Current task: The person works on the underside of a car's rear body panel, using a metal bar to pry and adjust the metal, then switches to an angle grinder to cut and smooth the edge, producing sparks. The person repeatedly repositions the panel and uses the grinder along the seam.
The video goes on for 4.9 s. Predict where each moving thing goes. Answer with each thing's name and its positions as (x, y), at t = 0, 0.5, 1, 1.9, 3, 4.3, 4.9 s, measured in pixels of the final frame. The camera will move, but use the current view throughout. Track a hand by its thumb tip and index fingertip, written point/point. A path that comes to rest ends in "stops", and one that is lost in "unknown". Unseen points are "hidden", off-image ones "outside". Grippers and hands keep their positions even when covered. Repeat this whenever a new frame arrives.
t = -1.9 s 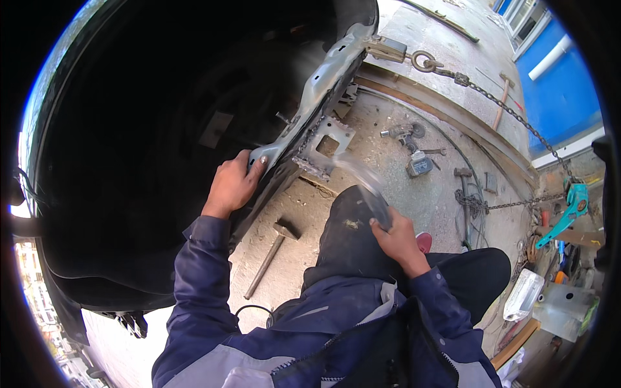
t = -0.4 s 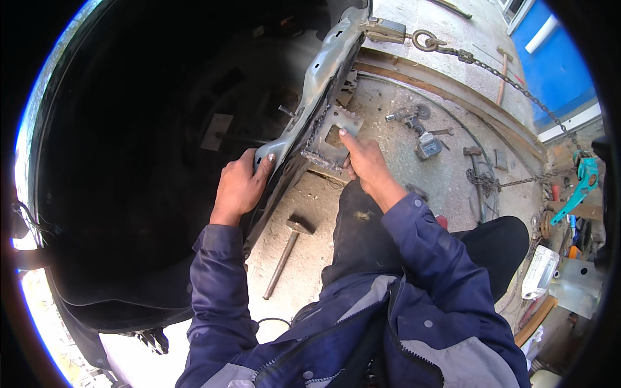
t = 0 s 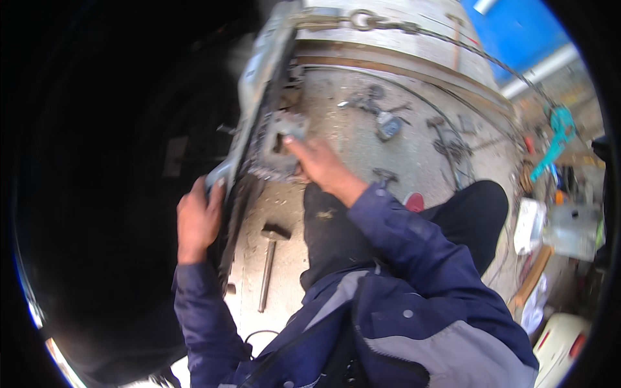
claw hammer with metal handle: (384, 179) (384, 179) (384, 179) (383, 191) (334, 112) (314, 115) (318, 81)
right hand: (288, 138)/(291, 162) (285, 138)/(282, 158) (290, 136)/(288, 155) (375, 204)/(387, 200) (332, 108)/(329, 114) (309, 112)/(309, 117) (312, 79)/(312, 84)

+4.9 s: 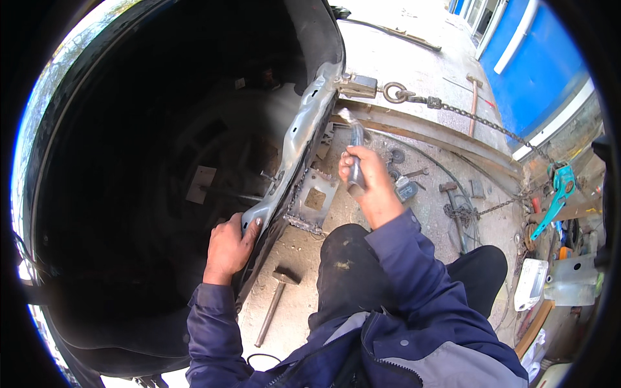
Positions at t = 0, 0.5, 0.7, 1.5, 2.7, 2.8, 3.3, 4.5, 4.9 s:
claw hammer with metal handle: (355, 150) (383, 193) (384, 236) (400, 242) (393, 276) stops
left hand: (258, 221)/(243, 225) (255, 220)/(240, 221) (251, 219)/(236, 222) (244, 219)/(232, 221) (240, 214)/(229, 223) (236, 219)/(223, 229) (310, 292)/(280, 285) (265, 294)/(233, 299) (267, 294)/(239, 296)
right hand: (347, 144)/(347, 149) (370, 197)/(370, 198) (373, 233)/(372, 235) (396, 208)/(395, 206) (462, 108)/(469, 117) (461, 109)/(469, 116) (455, 111)/(467, 114) stops

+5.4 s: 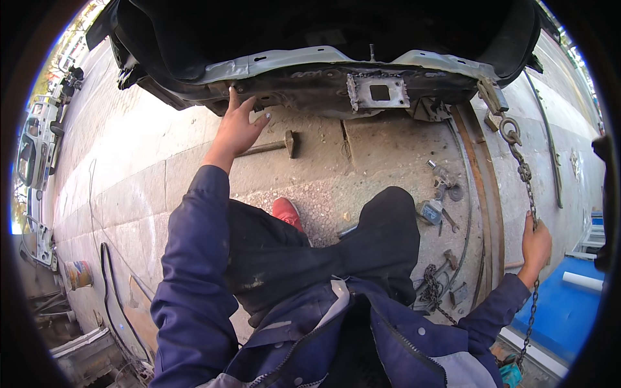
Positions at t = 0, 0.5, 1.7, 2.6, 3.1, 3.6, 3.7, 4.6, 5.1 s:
angle grinder: hidden hidden hidden hidden (370, 314) (371, 312) (376, 310) (465, 203) (406, 199)
left hand: (268, 116)/(252, 97) (273, 116)/(255, 95) (300, 115)/(297, 92) (364, 110)/(383, 86) (368, 108)/(382, 76) (367, 114)/(385, 78) (369, 117)/(386, 80) (412, 260)/(423, 220) (385, 230)/(375, 202)
right hand: (530, 213)/(534, 230) (530, 213)/(533, 230) (528, 213)/(529, 230) (474, 255)/(479, 255) (360, 320)/(367, 321) (362, 316)/(369, 318) (364, 314)/(372, 316) (466, 239)/(455, 198) (422, 190)/(403, 187)

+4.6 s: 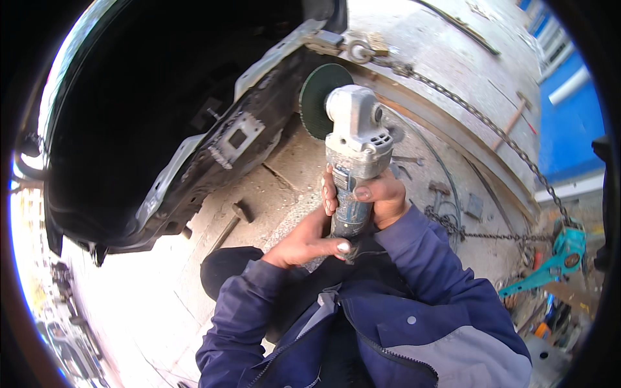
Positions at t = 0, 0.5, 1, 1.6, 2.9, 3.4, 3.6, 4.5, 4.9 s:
angle grinder: (351, 160) (331, 189) (330, 194) (326, 187) (86, 223) (153, 187) (209, 193) (244, 210) (234, 213)
grey power cord of the grinder: hidden hidden hidden hidden (403, 254) (385, 235) (399, 223) (362, 228) (377, 211)
left hand: (347, 243)/(346, 198) (333, 227)/(314, 211) (332, 230)/(311, 208) (324, 227)/(312, 219) (122, 250)/(109, 208) (184, 253)/(178, 204) (227, 268)/(236, 208) (255, 268)/(265, 234) (251, 271)/(256, 236)
right hand: (361, 194)/(330, 169) (338, 171)/(323, 182) (344, 175)/(326, 186) (332, 177)/(321, 186) (465, 197)/(453, 192) (290, 289)/(293, 278) (292, 268)/(293, 262) (388, 244)/(387, 238) (419, 229)/(418, 225)

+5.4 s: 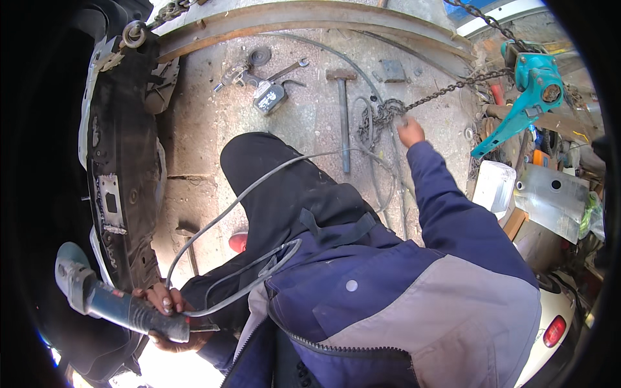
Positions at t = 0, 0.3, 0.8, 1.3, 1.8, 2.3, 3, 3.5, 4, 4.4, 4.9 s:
angle grinder: (112, 304) (100, 319) (99, 346) (85, 361) (86, 307) (99, 344) (86, 304) (65, 244) (80, 228) (80, 209) (55, 234)
grey power cord of the grinder: (281, 167) (281, 169) (285, 178) (300, 194) (45, 92) (232, 150) (206, 195) (218, 163) (289, 183) (276, 204) (280, 192)
left hand: (151, 338)/(136, 286) (149, 357)/(126, 300) (152, 367)/(117, 327) outside/(103, 351) (128, 338)/(107, 287) (135, 363)/(114, 324) (119, 321)/(112, 301) (93, 272)/(92, 252) (109, 258)/(99, 237) (103, 241)/(100, 224) (87, 238)/(94, 222)
right hand: (397, 125)/(402, 120) (376, 162)/(377, 156) (370, 158)/(376, 159) (399, 128)/(403, 121) (410, 0)/(392, 22) (325, 136)/(332, 124) (360, 140)/(363, 147) (425, 147)/(411, 152) (381, 221)/(383, 219) (388, 203)/(392, 203) (382, 202)/(389, 195)

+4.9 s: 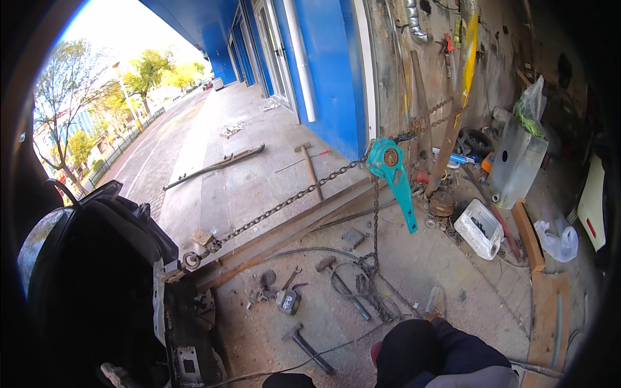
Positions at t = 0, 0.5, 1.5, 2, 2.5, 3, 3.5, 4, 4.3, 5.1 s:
angle grinder: (118, 377) outside outside stops
grey power cord of the grinder: (325, 353) (270, 348) (293, 355) (278, 343) (288, 358) (284, 361) (285, 359) (285, 358) (285, 358) (281, 362)
white power strip: (435, 301) (379, 305) (360, 347) stops
right hand: (419, 322)/(422, 315) (384, 310)/(383, 307) (412, 327)/(416, 319) (397, 327)/(400, 327) (391, 333)/(391, 331) (386, 339)/(385, 336) (384, 345)/(383, 342) (386, 347)/(384, 345) (381, 343)/(380, 341) (378, 341)/(380, 337)

